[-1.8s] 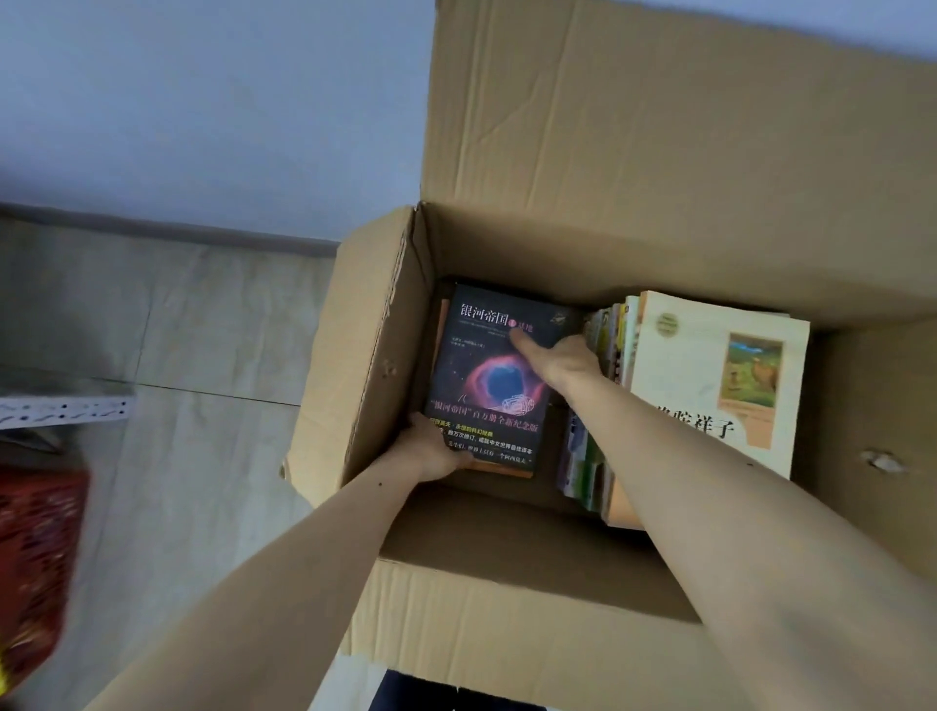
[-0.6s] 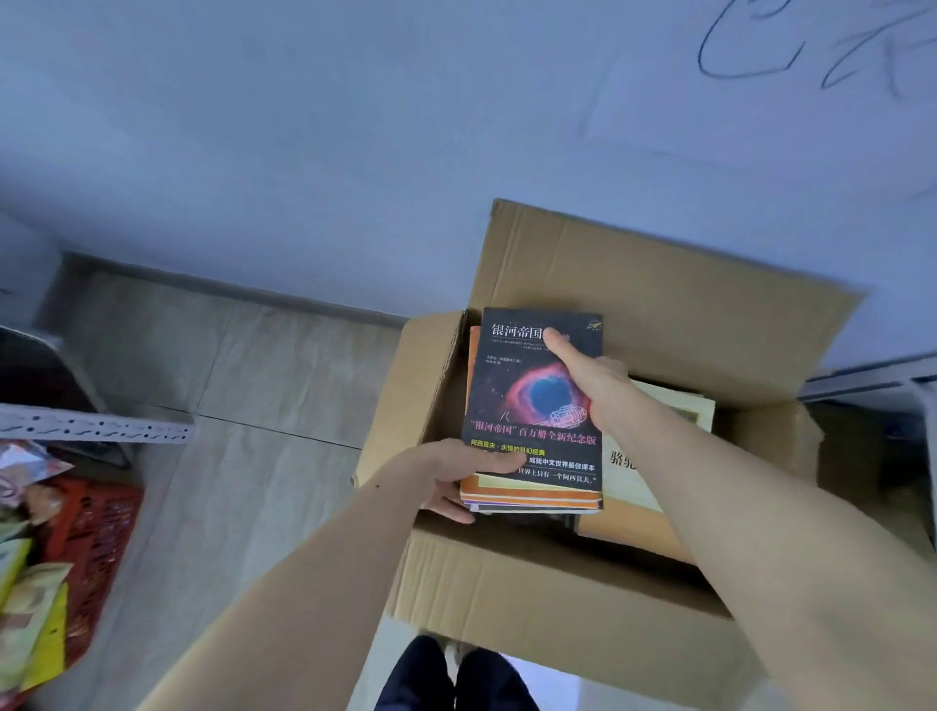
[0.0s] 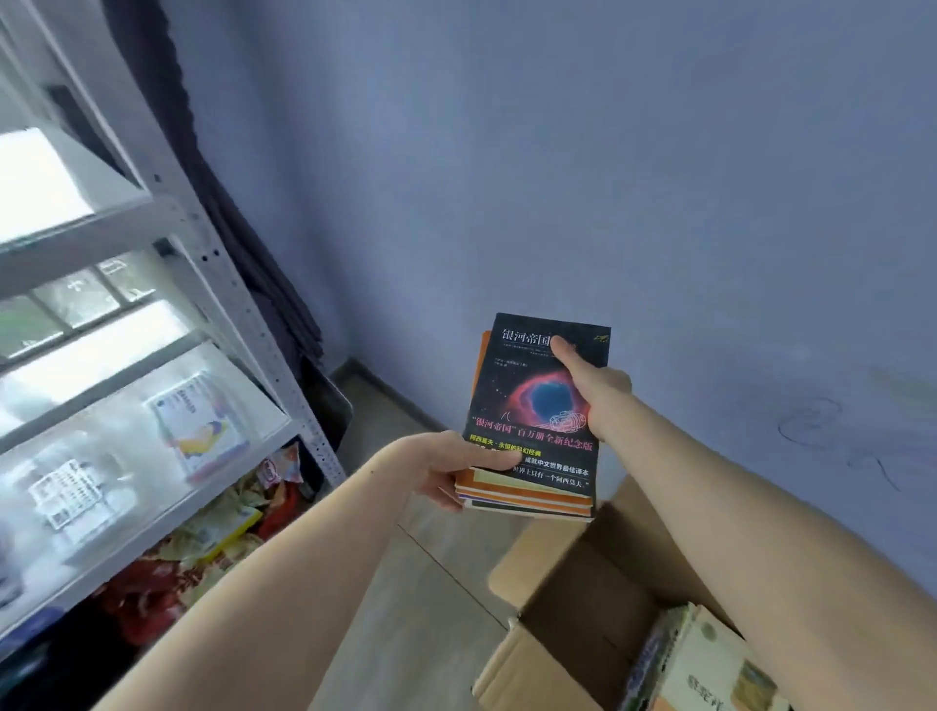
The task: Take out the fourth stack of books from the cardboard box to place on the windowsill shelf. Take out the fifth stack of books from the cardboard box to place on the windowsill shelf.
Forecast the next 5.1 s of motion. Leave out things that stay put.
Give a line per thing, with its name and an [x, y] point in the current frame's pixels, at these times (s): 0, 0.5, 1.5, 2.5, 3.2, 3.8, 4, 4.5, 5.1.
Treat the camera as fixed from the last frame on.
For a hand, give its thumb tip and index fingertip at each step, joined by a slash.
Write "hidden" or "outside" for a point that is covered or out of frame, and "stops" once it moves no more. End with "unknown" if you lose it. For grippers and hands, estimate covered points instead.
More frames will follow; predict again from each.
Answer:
book stack with black nebula cover: [536, 412] outside outside outside outside outside outside outside hidden
left hand: [520, 459]/[500, 470] outside/[39, 417] outside outside outside outside outside outside outside
right hand: [550, 331]/[571, 373] outside/[105, 252] outside outside outside outside outside outside outside

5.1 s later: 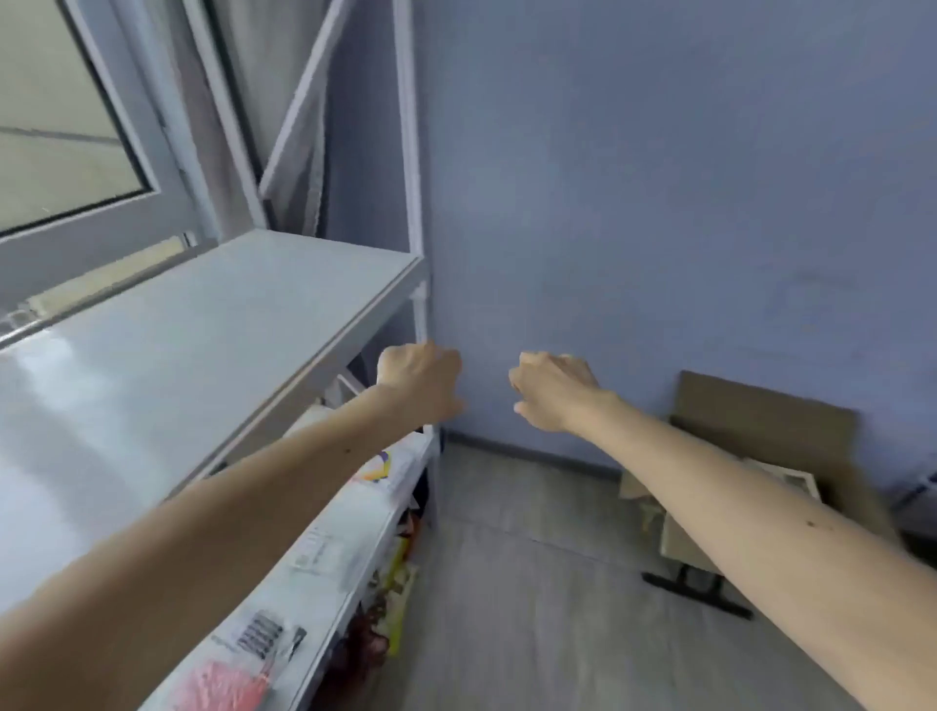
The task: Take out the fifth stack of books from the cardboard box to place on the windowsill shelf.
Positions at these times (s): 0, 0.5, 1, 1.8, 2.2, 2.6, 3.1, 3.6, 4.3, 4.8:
book stack with cream and orange cover: [783, 481] [783, 481] [783, 481] [783, 510] [785, 510] [784, 510] [791, 506] [807, 473] [727, 362] [528, 302]
left hand: [469, 397]/[460, 379] [738, 446]/[725, 438] [782, 467]/[768, 461] [778, 527]/[751, 525] [782, 529]/[752, 527] [784, 527]/[758, 528] [801, 517]/[778, 518] [818, 483]/[797, 485] [766, 381]/[729, 374] [568, 350]/[536, 322]
right hand: [528, 400]/[534, 392] [827, 461]/[829, 463] [870, 477]/[860, 476] [794, 492]/[814, 499] [793, 489]/[813, 502] [793, 488]/[809, 504] [792, 487]/[809, 503] [801, 443]/[799, 468] [745, 317]/[719, 354] [542, 223]/[516, 252]

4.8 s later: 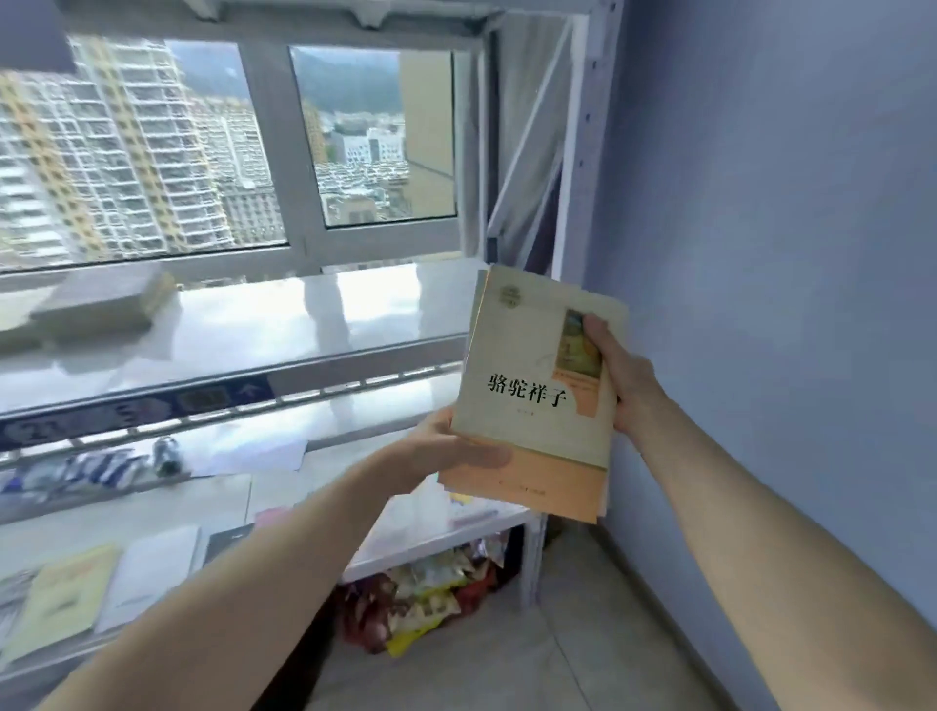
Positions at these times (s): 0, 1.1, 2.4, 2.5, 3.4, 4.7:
book stack with cream and orange cover: [534, 393] [168, 249] [170, 254] [173, 251] [204, 273] [181, 270]
left hand: [494, 456]/[506, 412] [176, 328]/[178, 299] [187, 309]/[180, 291] [189, 303]/[185, 288] [209, 293]/[177, 306] [261, 282]/[251, 278]
right hand: [562, 312]/[559, 337] [192, 208]/[221, 217] [189, 220]/[226, 218] [189, 214]/[225, 220] [219, 260]/[238, 272] [336, 290]/[347, 284]

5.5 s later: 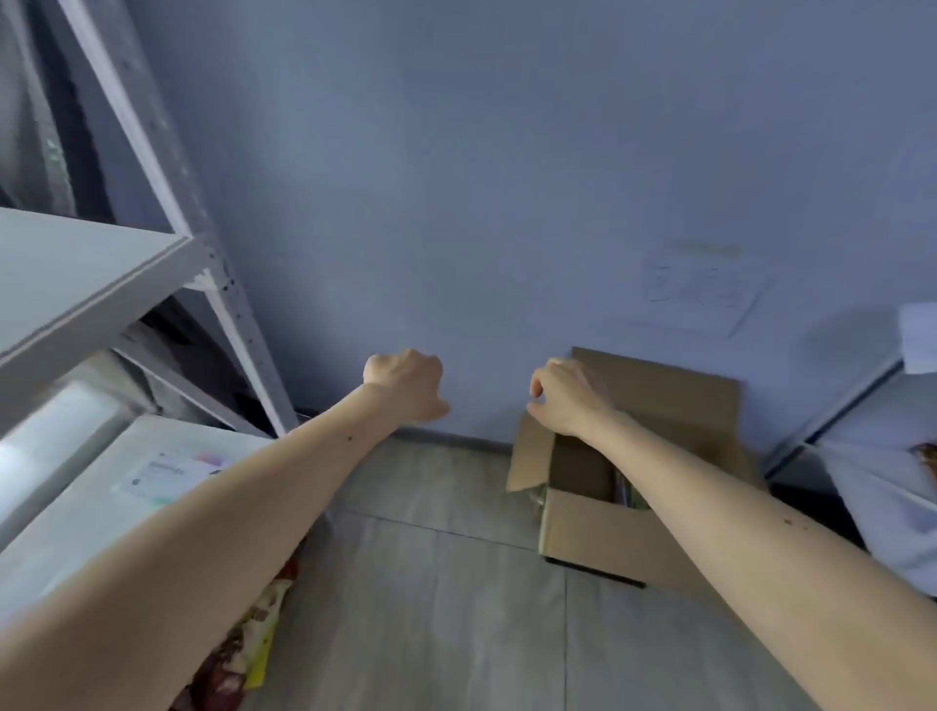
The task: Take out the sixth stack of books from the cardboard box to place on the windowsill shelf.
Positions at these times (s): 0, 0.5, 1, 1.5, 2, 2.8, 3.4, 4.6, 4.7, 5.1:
book stack with lavender and green landscape cover: hidden [665, 487] [665, 487] [664, 490] [663, 496] [676, 477] [621, 378] outside outside outside
left hand: [436, 395]/[425, 390] [619, 434]/[602, 426] [647, 453]/[633, 451] [653, 503]/[636, 504] [659, 504]/[631, 507] [674, 484]/[660, 490] [620, 410]/[598, 409] outside outside outside
right hand: [534, 396]/[537, 396] [730, 447]/[734, 447] [710, 459]/[715, 459] [675, 473]/[691, 483] [680, 468]/[684, 488] [679, 446]/[683, 470] [611, 324]/[608, 348] outside outside outside

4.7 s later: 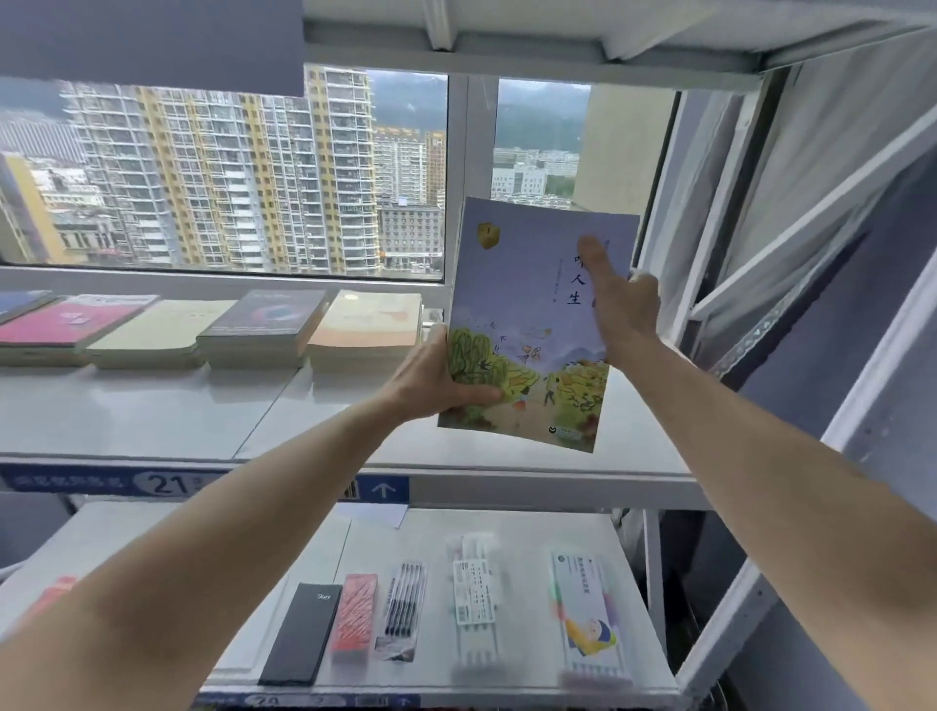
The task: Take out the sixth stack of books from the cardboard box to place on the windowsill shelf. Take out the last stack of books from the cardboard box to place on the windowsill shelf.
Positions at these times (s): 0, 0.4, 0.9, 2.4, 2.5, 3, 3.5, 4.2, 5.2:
book stack with lavender and green landscape cover: [536, 324] [502, 323] [498, 330] [481, 337] stops
left hand: [498, 394]/[471, 340] [469, 388]/[437, 342] [465, 387]/[453, 354] [414, 359]/[431, 353] [414, 358]/[432, 354] [450, 355]/[449, 343] [643, 445]/[628, 411] outside unknown
right hand: [580, 234]/[584, 274] [535, 254]/[534, 283] [517, 281]/[520, 288] [485, 303]/[519, 319] [486, 304]/[524, 315] [535, 302]/[553, 331] [742, 455]/[765, 456] unknown

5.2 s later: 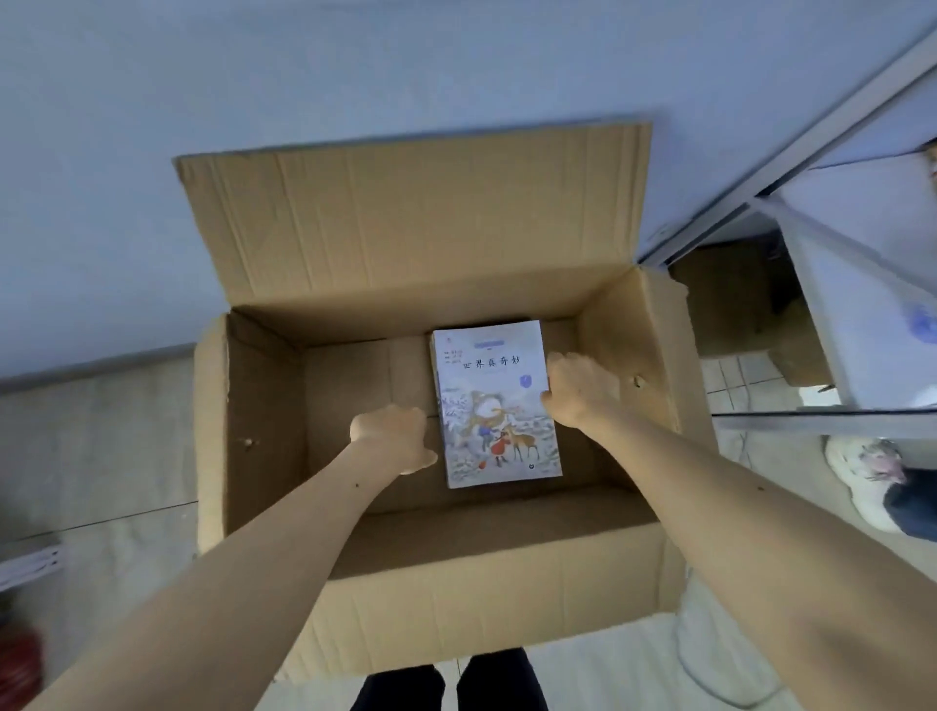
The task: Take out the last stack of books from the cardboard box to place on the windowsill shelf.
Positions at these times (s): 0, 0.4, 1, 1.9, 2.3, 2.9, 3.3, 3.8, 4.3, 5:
book stack with snowman and deer cover: [495, 403] [495, 404] [498, 405] outside hidden hidden hidden hidden hidden hidden
left hand: [435, 450]/[413, 442] [486, 451]/[468, 436] [485, 454]/[464, 446] outside unknown
right hand: [541, 391]/[552, 371] [505, 344]/[532, 366] [496, 325]/[514, 349] unknown

